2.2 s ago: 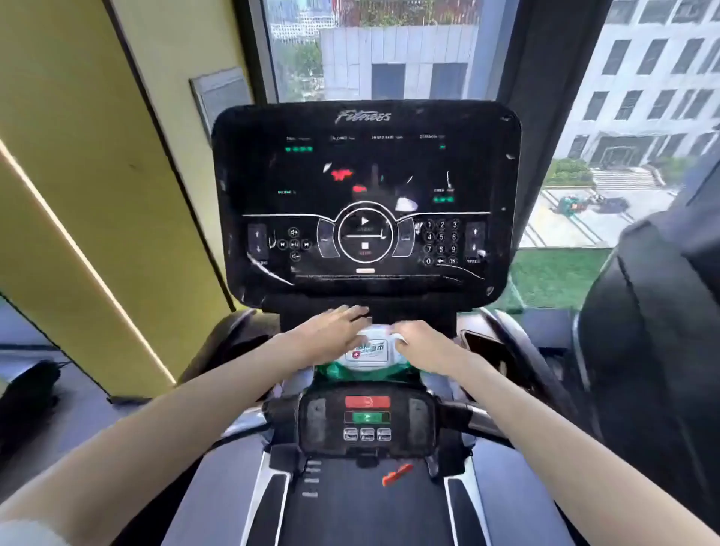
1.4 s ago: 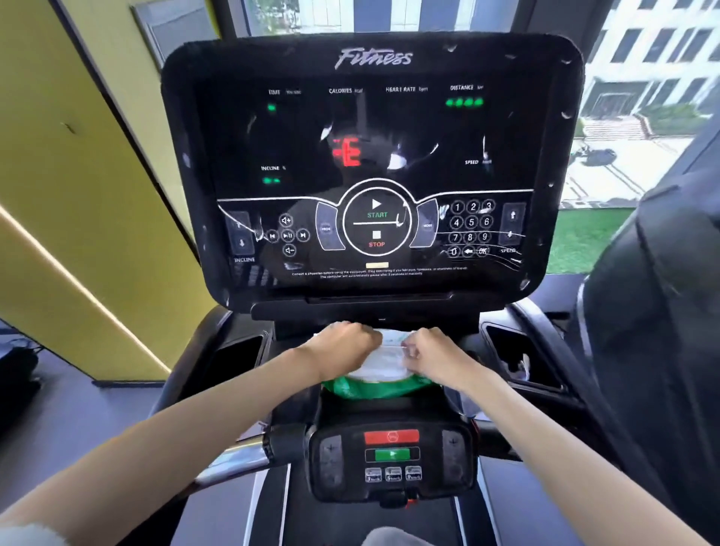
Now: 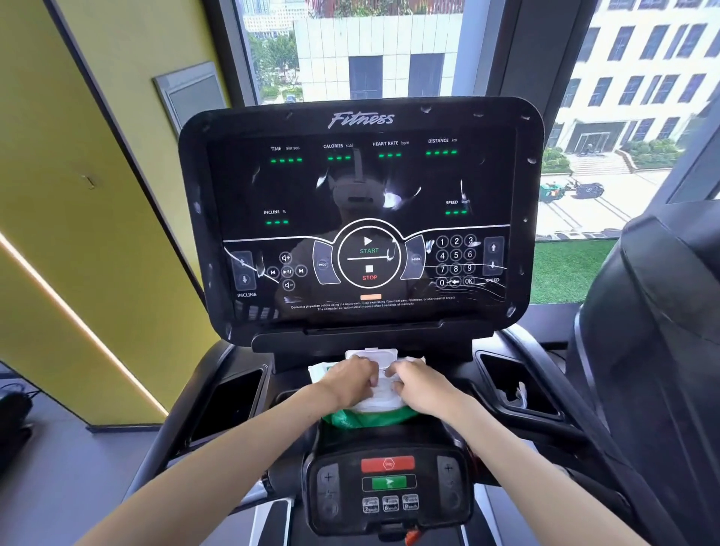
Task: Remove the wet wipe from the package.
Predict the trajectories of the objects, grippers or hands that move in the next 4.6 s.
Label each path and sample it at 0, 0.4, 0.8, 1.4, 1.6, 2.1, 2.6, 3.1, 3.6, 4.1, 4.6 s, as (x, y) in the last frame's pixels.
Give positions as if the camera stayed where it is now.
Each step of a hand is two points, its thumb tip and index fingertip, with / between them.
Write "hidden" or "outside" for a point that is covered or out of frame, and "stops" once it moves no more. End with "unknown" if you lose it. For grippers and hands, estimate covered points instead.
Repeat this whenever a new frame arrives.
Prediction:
white wet wipe: hidden hidden hidden hidden hidden hidden hidden (381, 378) (384, 368) (402, 380) (385, 373)
green and white wet wipe package: (371, 391) (372, 392) (371, 393) (371, 394) (370, 396) (370, 396) (367, 394) (366, 399) (374, 403) (374, 397) (374, 409)
left hand: (366, 387)/(372, 384) (353, 378)/(363, 376) (356, 385)/(370, 389) (360, 381)/(367, 376) (354, 384)/(364, 383) (358, 381)/(369, 379) (363, 390)/(364, 392) (368, 385)/(375, 378) (372, 386)/(375, 375) (338, 395)/(367, 383) (378, 374)/(379, 368)
right hand: (397, 380)/(388, 371) (404, 390)/(383, 396) (404, 392)/(383, 403) (410, 391)/(385, 404) (411, 391)/(386, 402) (411, 392)/(383, 403) (402, 390)/(384, 402) (383, 391)/(387, 377) (386, 357)/(390, 351) (414, 360)/(405, 355) (407, 361)/(391, 355)

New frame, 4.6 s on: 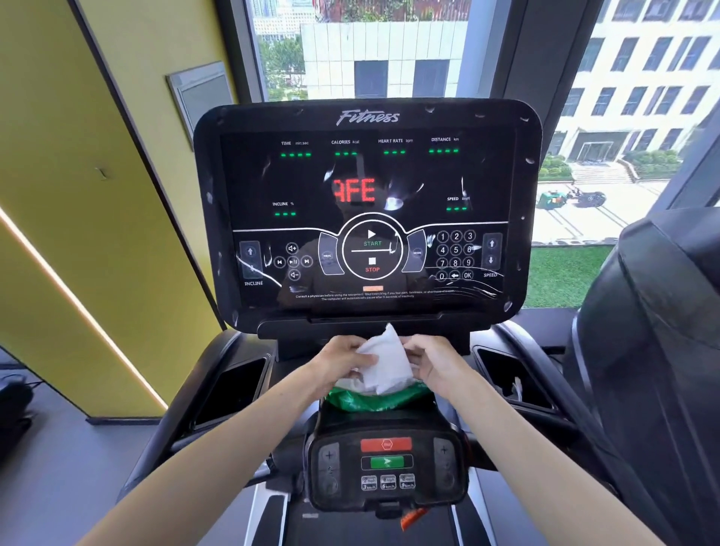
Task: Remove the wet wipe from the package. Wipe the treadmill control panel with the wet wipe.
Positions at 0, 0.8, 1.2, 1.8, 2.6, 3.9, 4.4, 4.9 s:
white wet wipe: (385, 361) (375, 348) (376, 354) (382, 363) (401, 276) (346, 268) (310, 256) (291, 256)
left hand: (379, 362)/(379, 356) (359, 347)/(357, 341) (355, 338)/(359, 335) (369, 339)/(372, 335) (383, 276)/(392, 297) (318, 227)/(316, 234) (295, 231)/(306, 222) (288, 233)/(296, 223)
right hand: (406, 350)/(391, 344) (403, 340)/(416, 346) (398, 348)/(390, 337) (403, 326)/(387, 346) (439, 215)/(399, 236) (384, 243)/(382, 257) (315, 245)/(323, 229) (280, 247)/(292, 220)

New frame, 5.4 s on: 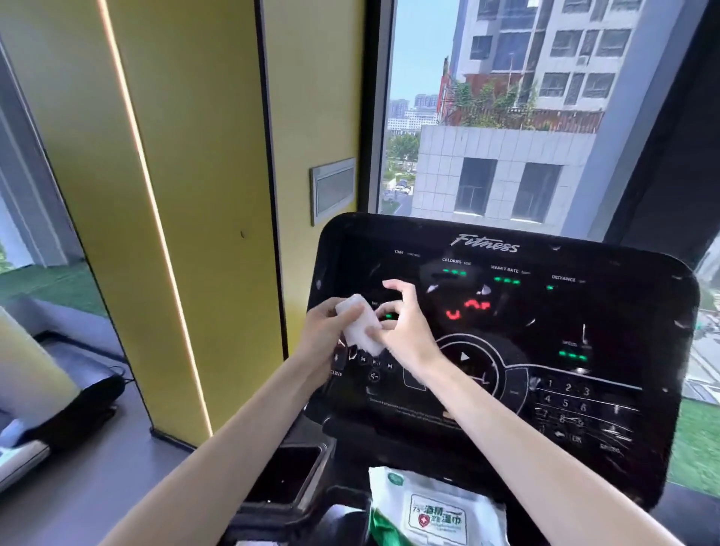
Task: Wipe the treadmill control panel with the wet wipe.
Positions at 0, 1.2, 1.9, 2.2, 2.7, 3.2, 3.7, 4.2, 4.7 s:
white wet wipe: (360, 323) (337, 239) (331, 285) (328, 279) (333, 302) (326, 315) (329, 305) (320, 303) (318, 305)
left hand: (364, 306)/(363, 310) (329, 248)/(341, 240) (321, 285)/(336, 283) (319, 282)/(332, 276) (325, 306)/(338, 301) (320, 317)/(332, 316) (326, 307)/(333, 304) (320, 307)/(323, 304) (311, 307)/(315, 308)
right hand: (367, 330)/(381, 286) (366, 327)/(359, 281) (365, 320)/(358, 279) (365, 320)/(356, 279) (365, 315)/(355, 279) (366, 319)/(356, 280) (374, 341)/(353, 301) (368, 346)/(355, 312) (364, 343)/(353, 313)

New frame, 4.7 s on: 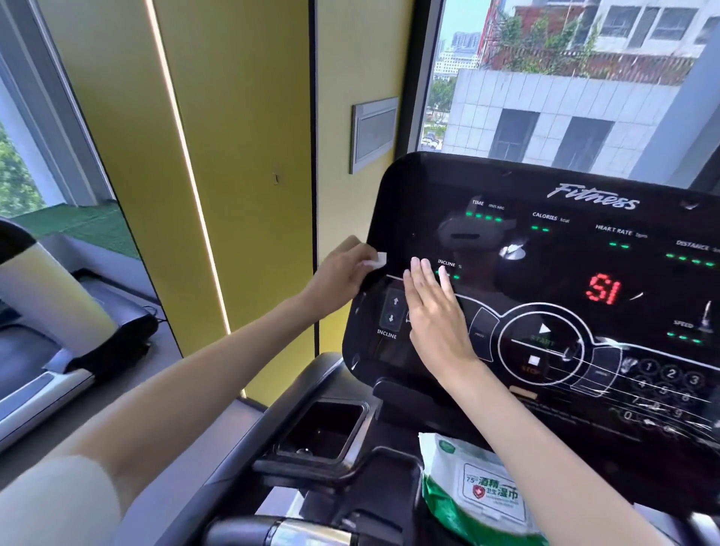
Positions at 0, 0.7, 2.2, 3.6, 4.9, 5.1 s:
white wet wipe: (376, 260) (374, 308) (364, 317) (373, 365) (449, 146) (455, 150)
left hand: (368, 262)/(372, 263) (361, 307)/(370, 308) (355, 326)/(362, 325) (359, 372)/(369, 369) (443, 159)/(445, 157) (456, 163)/(458, 163)
right hand: (429, 306)/(416, 272) (430, 305)/(415, 271) (397, 399)/(405, 366) (408, 411)/(405, 367) (501, 273)/(500, 223) (501, 270)/(498, 223)

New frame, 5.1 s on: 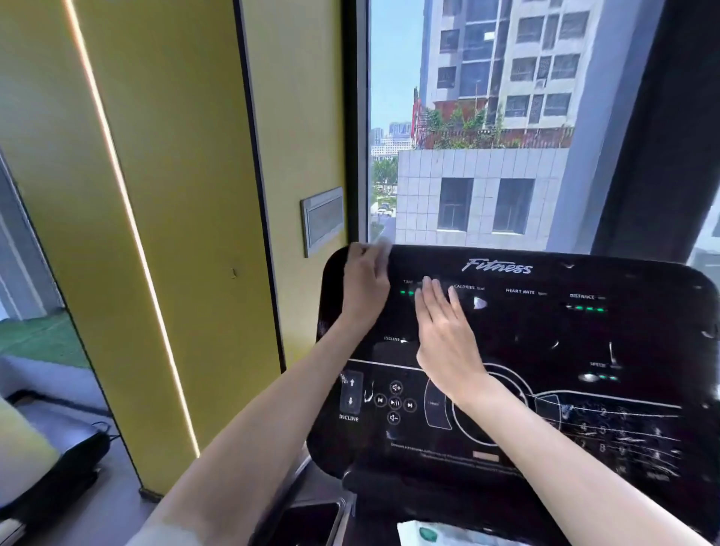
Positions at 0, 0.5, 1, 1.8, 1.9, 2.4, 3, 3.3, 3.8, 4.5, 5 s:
white wet wipe: (380, 242) (365, 237) (399, 240) (454, 248) (442, 243) (441, 237) (446, 232) (469, 239) (571, 252) (563, 237) (637, 261)
left hand: (382, 252)/(385, 251) (363, 246)/(366, 242) (399, 254)/(406, 242) (444, 262)/(448, 257) (442, 253)/(441, 250) (449, 245)/(447, 242) (447, 241)/(441, 242) (470, 244)/(464, 247) (568, 264)/(567, 251) (567, 246)/(559, 239) (632, 272)/(629, 263)
right hand: (438, 339)/(429, 297) (454, 348)/(430, 297) (479, 333)/(453, 277) (501, 326)/(485, 280) (499, 326)/(486, 280) (562, 335)/(541, 270) (570, 340)/(548, 278) (584, 330)/(566, 267) (625, 352)/(607, 283) (631, 350)/(605, 287) (694, 370)/(677, 296)

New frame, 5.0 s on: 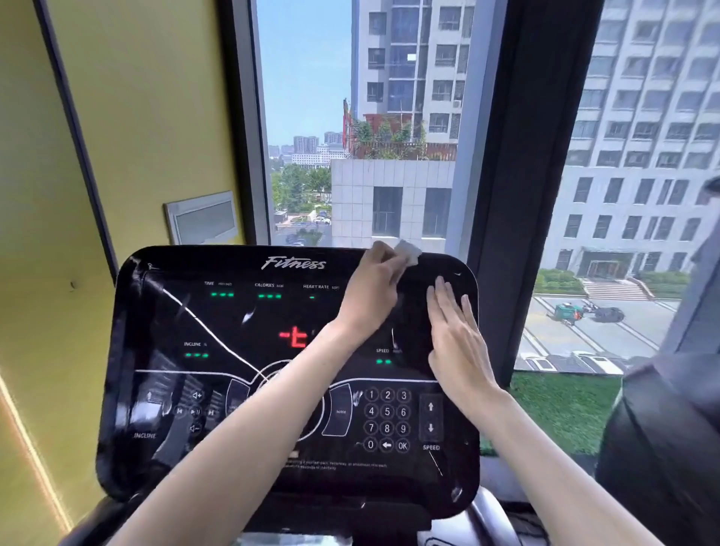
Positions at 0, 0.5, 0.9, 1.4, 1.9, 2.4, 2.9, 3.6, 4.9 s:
white wet wipe: (406, 253) (403, 238) (432, 252) (471, 267) (492, 280) (479, 271) (497, 337) (480, 308) (479, 328)
left hand: (400, 263)/(404, 256) (404, 252)/(409, 242) (420, 263)/(430, 258) (456, 277)/(466, 277) (475, 286)/(491, 286) (470, 280)/(476, 279) (474, 337)/(495, 344) (465, 314)/(476, 314) (455, 342)/(472, 344)
right hand: (454, 348)/(438, 283) (458, 355)/(438, 289) (452, 356)/(435, 291) (467, 365)/(451, 302) (472, 412)/(457, 344) (474, 413)/(457, 347) (489, 435)/(468, 370) (483, 434)/(468, 369) (486, 494)/(467, 415)

